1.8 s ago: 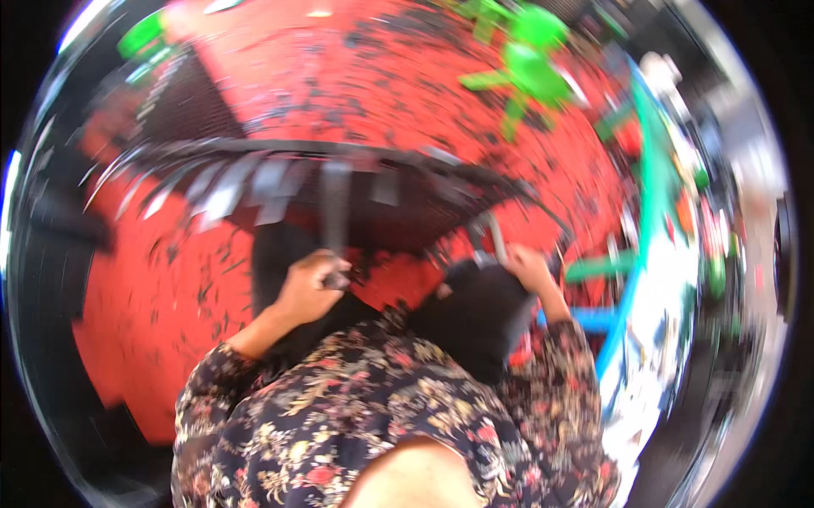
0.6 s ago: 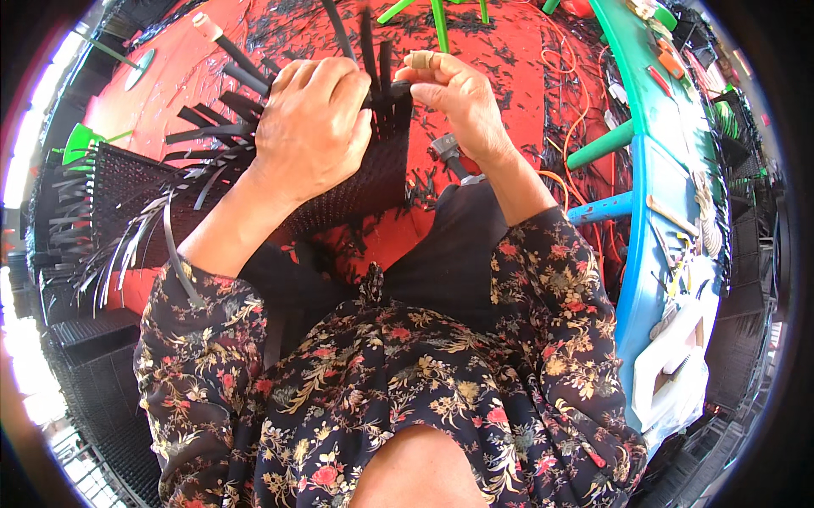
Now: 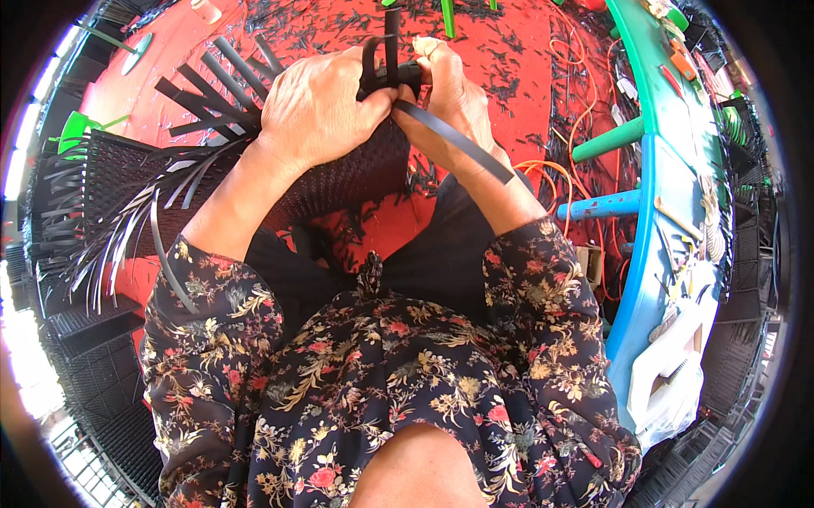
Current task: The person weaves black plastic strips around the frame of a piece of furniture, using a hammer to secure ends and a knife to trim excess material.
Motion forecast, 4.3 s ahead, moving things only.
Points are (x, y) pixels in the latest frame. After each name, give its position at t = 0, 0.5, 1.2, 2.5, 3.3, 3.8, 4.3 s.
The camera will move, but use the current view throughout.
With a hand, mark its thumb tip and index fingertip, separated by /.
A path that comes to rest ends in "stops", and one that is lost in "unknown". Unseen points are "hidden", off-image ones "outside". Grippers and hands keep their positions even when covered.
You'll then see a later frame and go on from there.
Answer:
black woven plastic rattan panel: (318, 178) (322, 175) (326, 185) (350, 163) (353, 156) (356, 146) (351, 121)
left hand: (396, 90)/(377, 72) (399, 86)/(371, 75) (402, 88)/(376, 82) (464, 57)/(396, 64) (474, 47)/(423, 52) (488, 32)/(433, 34) outside
right hand: (400, 90)/(420, 44) (412, 82)/(430, 36) (439, 71)/(435, 6) (465, 55)/(476, 20) (475, 65)/(487, 35) (479, 61)/(528, 17) (475, 61)/(509, 31)

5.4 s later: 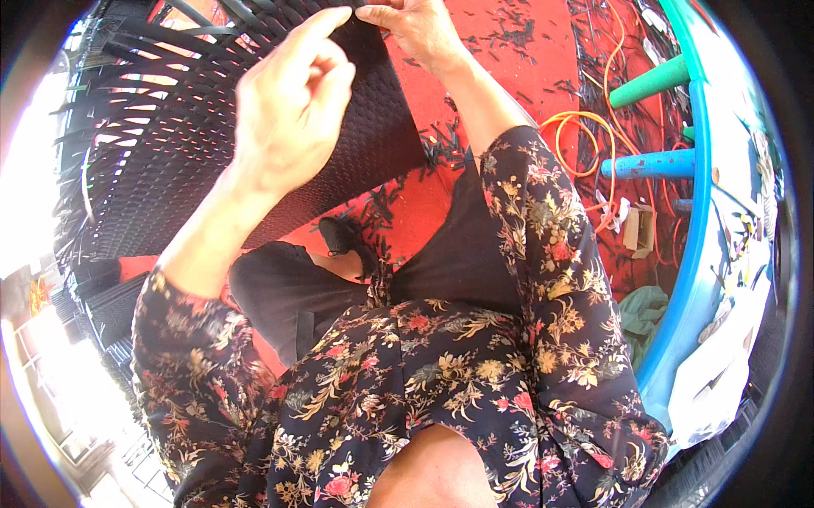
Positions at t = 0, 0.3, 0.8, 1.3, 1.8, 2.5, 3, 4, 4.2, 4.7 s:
black woven plastic rattan panel: (226, 142) (240, 136) (233, 138) (222, 146) (218, 149) (222, 156) (243, 150) (263, 147) stops
left hand: (342, 52)/(351, 10) (356, 58)/(321, 12) (350, 64)/(317, 15) (336, 64)/(323, 17) (328, 69)/(323, 20) (338, 97)/(320, 29) (352, 106)/(323, 30) (326, 11)/outside (326, 7)/outside outside
right hand: (358, 14)/outside (351, 23)/outside (345, 26)/(346, 1) (346, 29)/(344, 5) (343, 35)/(338, 13) (340, 43)/(342, 14) (340, 49)/(348, 24) (379, 40)/(383, 13) (377, 62)/(385, 39) (381, 42)/(388, 28)

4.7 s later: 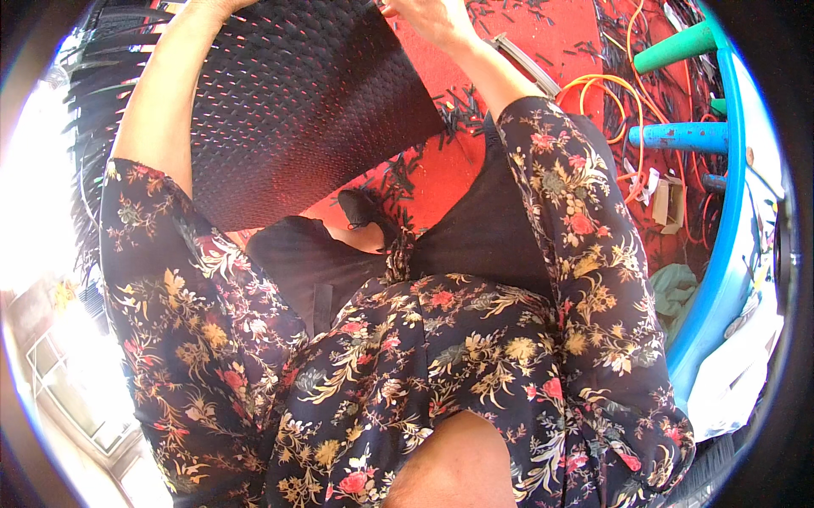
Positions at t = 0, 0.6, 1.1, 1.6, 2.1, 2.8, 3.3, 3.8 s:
right hand: outside (379, 11)/outside (376, 7)/outside outside outside outside (397, 38)/(403, 22) (399, 30)/(401, 9)

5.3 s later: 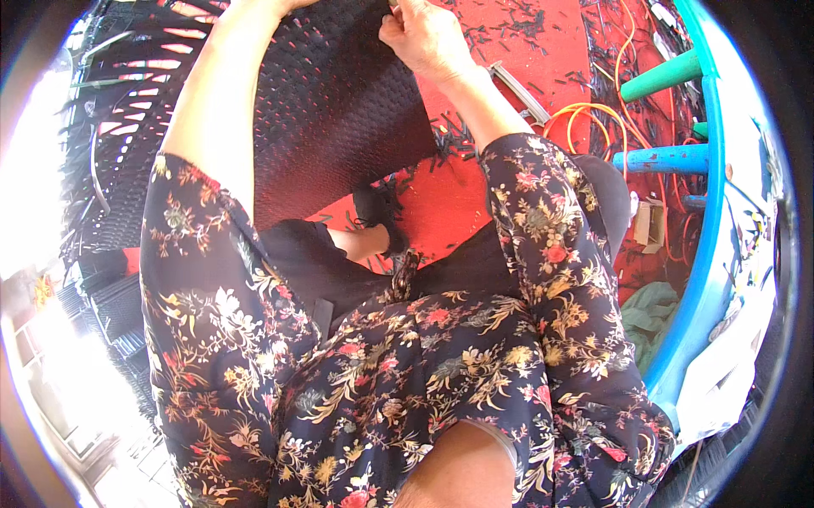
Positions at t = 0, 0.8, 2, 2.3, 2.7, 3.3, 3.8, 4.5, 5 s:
black woven plastic rattan panel: (280, 114) (274, 108) (269, 118) (271, 115) (270, 117) (272, 112) (284, 124) (307, 175) (326, 188)
left hand: outside outside outside outside outside outside outside (369, 77)/(362, 55) (384, 101)/(372, 71)
right hand: (390, 19)/outside (405, 85)/(414, 72) (397, 105)/(406, 90) (395, 92)/(398, 89) (401, 93)/(399, 91) (382, 71)/(392, 56) (374, 37)/(387, 21) (395, 87)/(413, 76) (402, 108)/(408, 80)

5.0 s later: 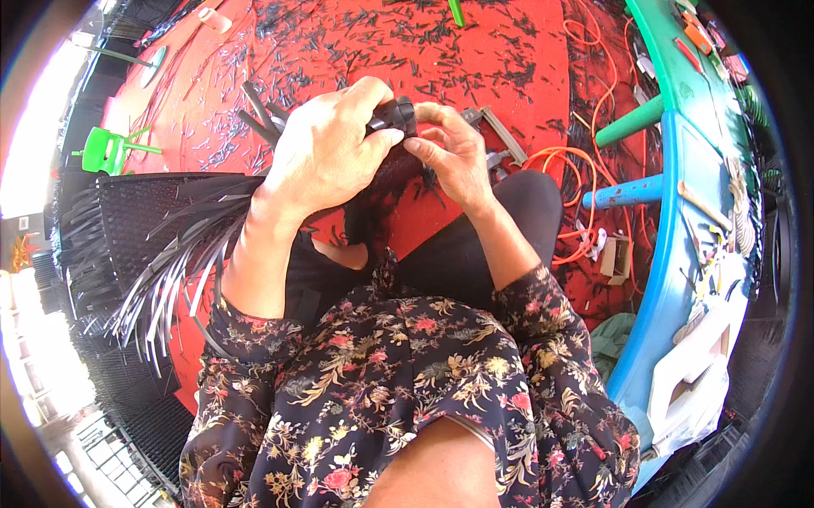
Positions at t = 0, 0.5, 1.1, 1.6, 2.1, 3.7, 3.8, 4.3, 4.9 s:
black woven plastic rattan panel: (324, 210) (317, 207) (275, 159) (204, 203) (163, 235) (276, 158) (278, 153) (317, 157) (390, 143)
left hand: (390, 134)/(383, 105) (396, 142)/(381, 123) (307, 68)/(291, 47) unknown
right hand: (399, 142)/(407, 117) (379, 143)/(374, 129) (427, 115)/(432, 122) (418, 161)/(422, 160) (359, 142)/(360, 126) (409, 181)/(416, 168) (380, 169)/(388, 139) (402, 174)/(402, 152) (484, 199)/(478, 178)

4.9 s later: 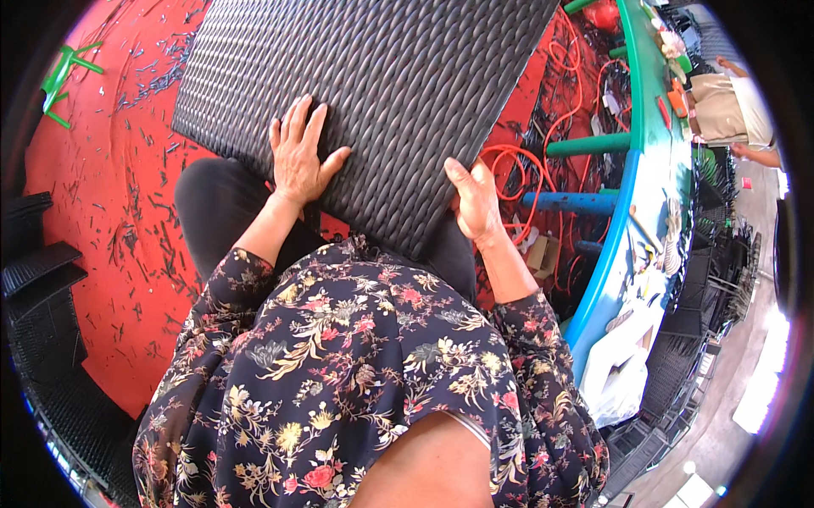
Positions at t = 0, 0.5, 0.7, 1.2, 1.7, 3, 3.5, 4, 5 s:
black woven plastic rattan panel: (362, 83) (390, 114) (384, 117) (381, 122) (383, 112) (391, 120) (393, 119) (401, 104) (414, 94)
left hand: (345, 148)/(322, 106) (354, 115)/(334, 85) (364, 150)/(354, 107) (397, 228)/(396, 149) (406, 232)/(399, 153) (412, 243)/(406, 160) (412, 244)/(409, 161) (428, 252)/(444, 191) (437, 252)/(465, 180)
right hand: (448, 160)/(442, 141) (464, 152)/(451, 143) (467, 147)/(454, 138) (425, 235)/(468, 183) (444, 207)/(467, 179) (445, 198)/(435, 185) (450, 205)/(448, 192) (459, 189)/(481, 168) (478, 156)/(465, 162)

